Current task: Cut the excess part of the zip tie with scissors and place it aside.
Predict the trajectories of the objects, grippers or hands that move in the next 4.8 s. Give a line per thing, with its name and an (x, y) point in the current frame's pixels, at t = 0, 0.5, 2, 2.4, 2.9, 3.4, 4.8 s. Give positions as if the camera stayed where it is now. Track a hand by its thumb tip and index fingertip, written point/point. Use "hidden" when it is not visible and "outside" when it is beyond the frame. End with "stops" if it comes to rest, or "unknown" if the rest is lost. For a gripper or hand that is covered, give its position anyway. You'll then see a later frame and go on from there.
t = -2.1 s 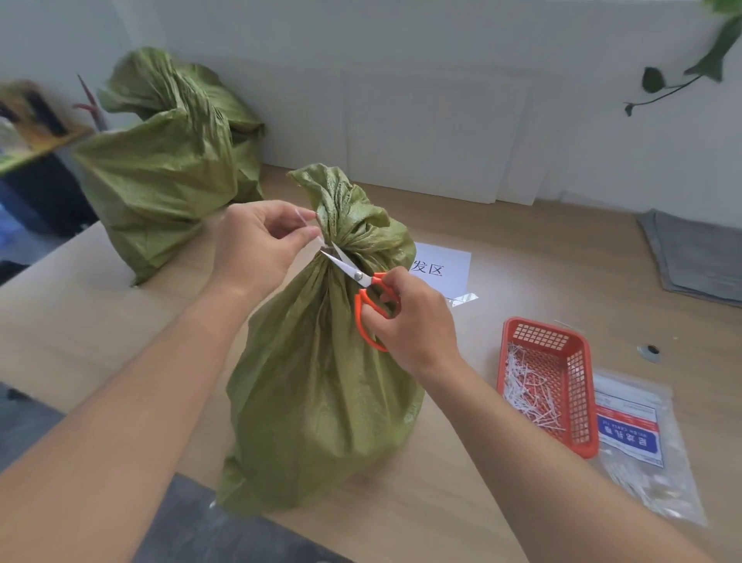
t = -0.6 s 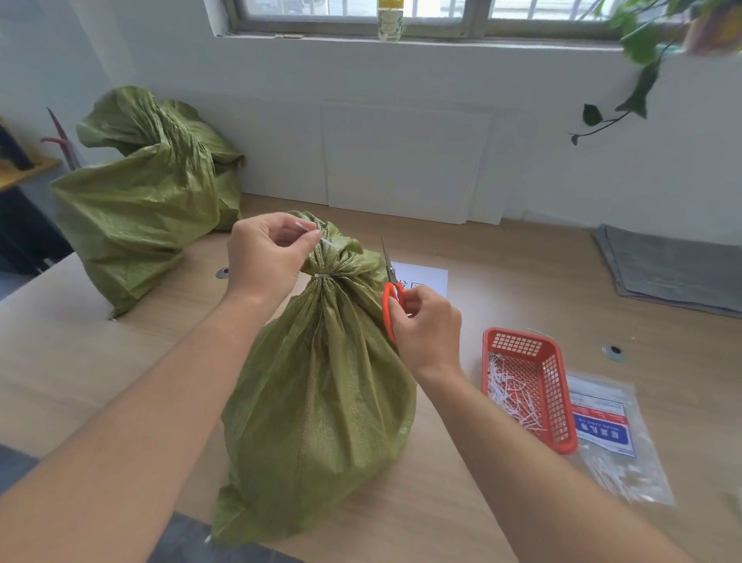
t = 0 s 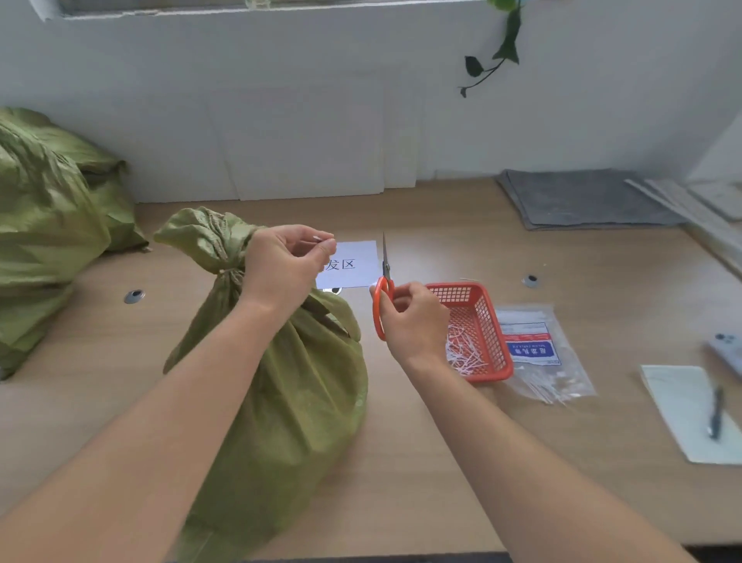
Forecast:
orange-handled scissors: (385, 288) (482, 343) (509, 439) (510, 438) (509, 464) (509, 464) hidden
green woven bag: (290, 395) (290, 395) (290, 395) (290, 395) (290, 395) (290, 395) (254, 388)
white zip tie tail: (318, 241) (420, 289) hidden hidden hidden hidden hidden
left hand: (333, 245)/(333, 243) (416, 293)/(420, 297) (452, 357)/(458, 359) (449, 356)/(454, 358) (464, 339)/(461, 346) (438, 279)/(435, 291) (202, 226)/(223, 267)
right hand: (377, 281)/(387, 298) (464, 342)/(470, 345) (506, 453)/(507, 450) (508, 452)/(513, 455) (519, 359)/(500, 375) (501, 294)/(484, 324) (258, 282)/(246, 270)

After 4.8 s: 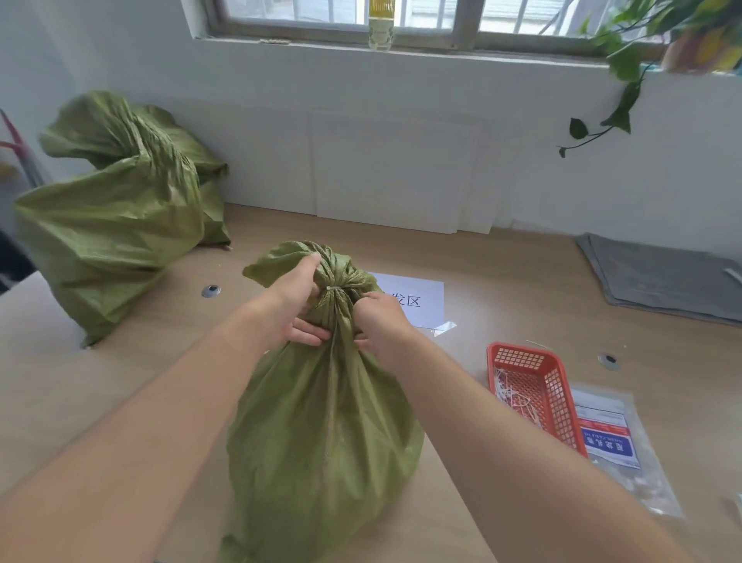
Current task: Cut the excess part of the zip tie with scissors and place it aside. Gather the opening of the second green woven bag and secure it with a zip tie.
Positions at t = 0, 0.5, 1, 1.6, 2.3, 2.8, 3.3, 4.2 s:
green woven bag: (325, 418) (337, 342) (404, 242) (475, 237) (506, 228) stops
left hand: (320, 257)/(324, 295) (351, 137)/(359, 183) (453, 65)/(459, 101) (484, 132)/(488, 147) (441, 98)/(443, 116) (273, 83)/(287, 100) outside/(42, 113) outside/(28, 129)
right hand: (360, 319)/(345, 303) (397, 185)/(382, 198) (474, 101)/(460, 113) (516, 131)/(508, 136) (479, 97)/(464, 123) (330, 80)/(322, 112) (73, 108)/(102, 139) (62, 123)/(82, 143)

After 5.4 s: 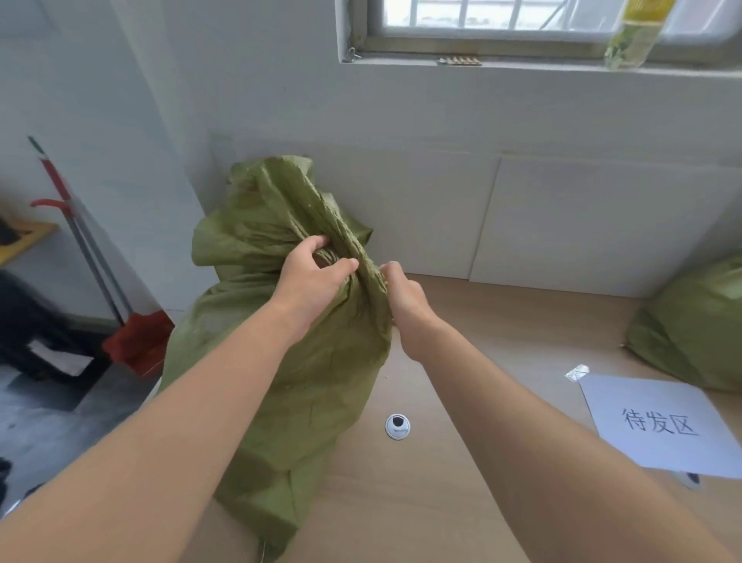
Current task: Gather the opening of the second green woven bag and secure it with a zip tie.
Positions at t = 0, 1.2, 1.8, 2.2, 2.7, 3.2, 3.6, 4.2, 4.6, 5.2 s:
green woven bag: (296, 360) (441, 513) outside outside outside outside outside outside outside outside
left hand: (356, 260)/(329, 239) (541, 505)/(567, 388) unknown
right hand: (385, 268)/(373, 293) (664, 399)/(668, 437) unknown

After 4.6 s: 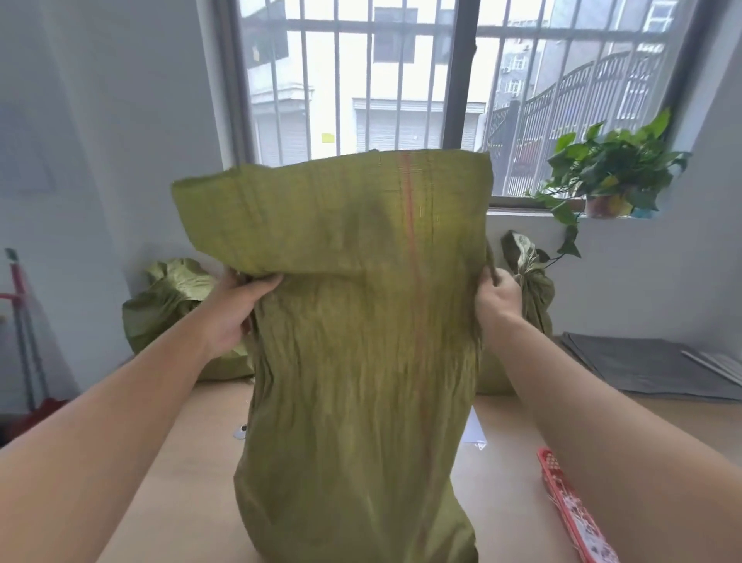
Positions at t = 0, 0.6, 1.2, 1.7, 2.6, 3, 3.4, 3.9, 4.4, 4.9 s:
green woven bag: (359, 360) (346, 391) (362, 374) (356, 395) (366, 394) (366, 402) (365, 402) (361, 417) (361, 427) (363, 435)
left hand: (284, 272)/(268, 248) (293, 278)/(286, 270) (265, 314)/(263, 277) (264, 271)/(280, 271) (339, 279)/(327, 280) (330, 303)/(321, 302) (329, 292)/(323, 299) (366, 315)/(355, 309) (358, 317)/(348, 312) (366, 306)/(372, 323)
right hand: (485, 267)/(477, 273) (413, 305)/(436, 312) (493, 280)/(496, 276) (440, 275)/(437, 286) (430, 285)/(431, 278) (429, 288)/(423, 293) (431, 278)/(433, 288) (384, 311)/(397, 308) (402, 312)/(408, 314) (381, 319)/(375, 333)

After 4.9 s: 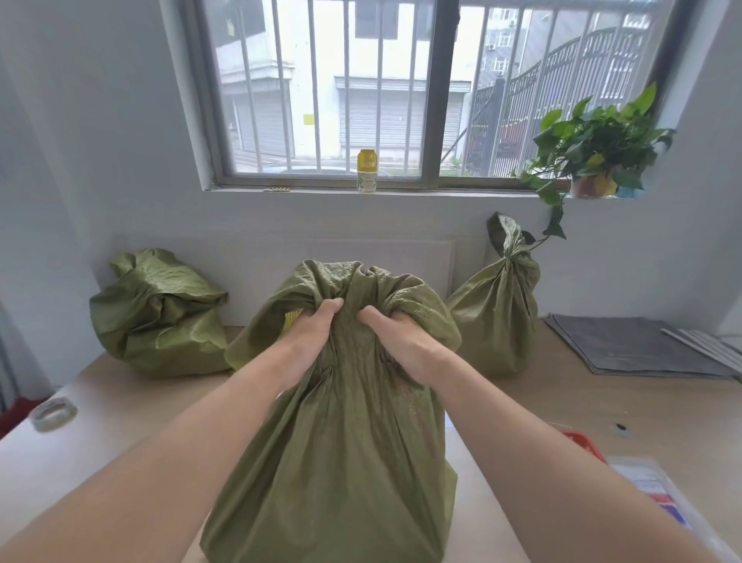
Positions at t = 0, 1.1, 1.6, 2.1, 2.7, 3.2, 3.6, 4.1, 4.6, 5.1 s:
green woven bag: (342, 435) (346, 436) (342, 447) (359, 450) (366, 456) (374, 460) (378, 469) (427, 504) (430, 515) (491, 545)
left hand: (342, 297)/(350, 314) (347, 285)/(380, 302) (376, 364)/(364, 326) (383, 370)/(372, 352) (360, 381)/(354, 392) (368, 396)/(369, 398) (377, 408)/(381, 407) (422, 410)/(427, 413) (498, 474)/(504, 472) (613, 536)/(623, 531)
right hand: (359, 311)/(354, 326) (338, 328)/(337, 334) (328, 305)/(331, 317) (328, 315)/(324, 340) (329, 319)/(334, 321) (374, 281)/(374, 283) (410, 297)/(414, 307) (480, 379)/(465, 394) (597, 508)/(572, 503) outside

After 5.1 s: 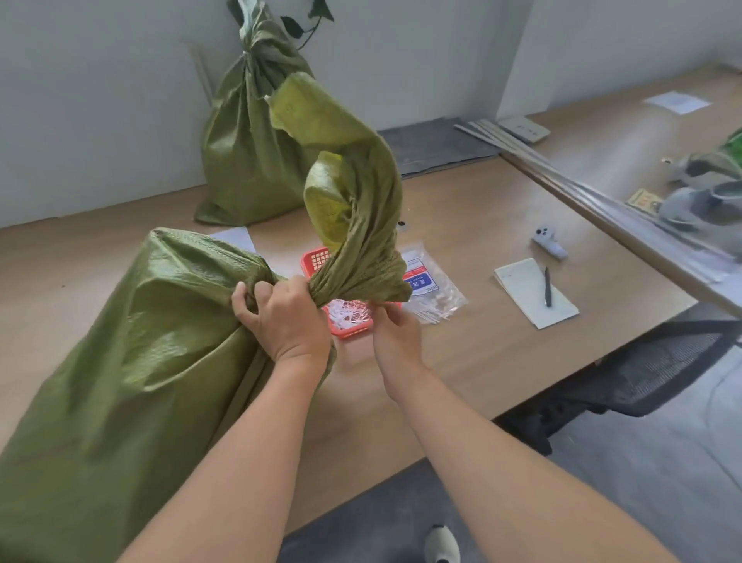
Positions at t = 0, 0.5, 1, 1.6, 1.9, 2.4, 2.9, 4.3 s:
green woven bag: (145, 377) (272, 331) (286, 315) (279, 321) (275, 325) (255, 340) (187, 370) (65, 388)
left hand: (303, 316)/(307, 309) (364, 296)/(362, 292) (362, 291)/(363, 288) (365, 293)/(365, 288) (365, 295)/(364, 290) (350, 296)/(354, 289) (280, 283)/(281, 278) (33, 270)/(8, 238)
right hand: (374, 313)/(363, 312) (428, 332)/(420, 328) (437, 325)/(428, 320) (441, 322)/(434, 319) (441, 332)/(430, 329) (440, 311)/(429, 309) (348, 287)/(356, 299) outside/(6, 267)

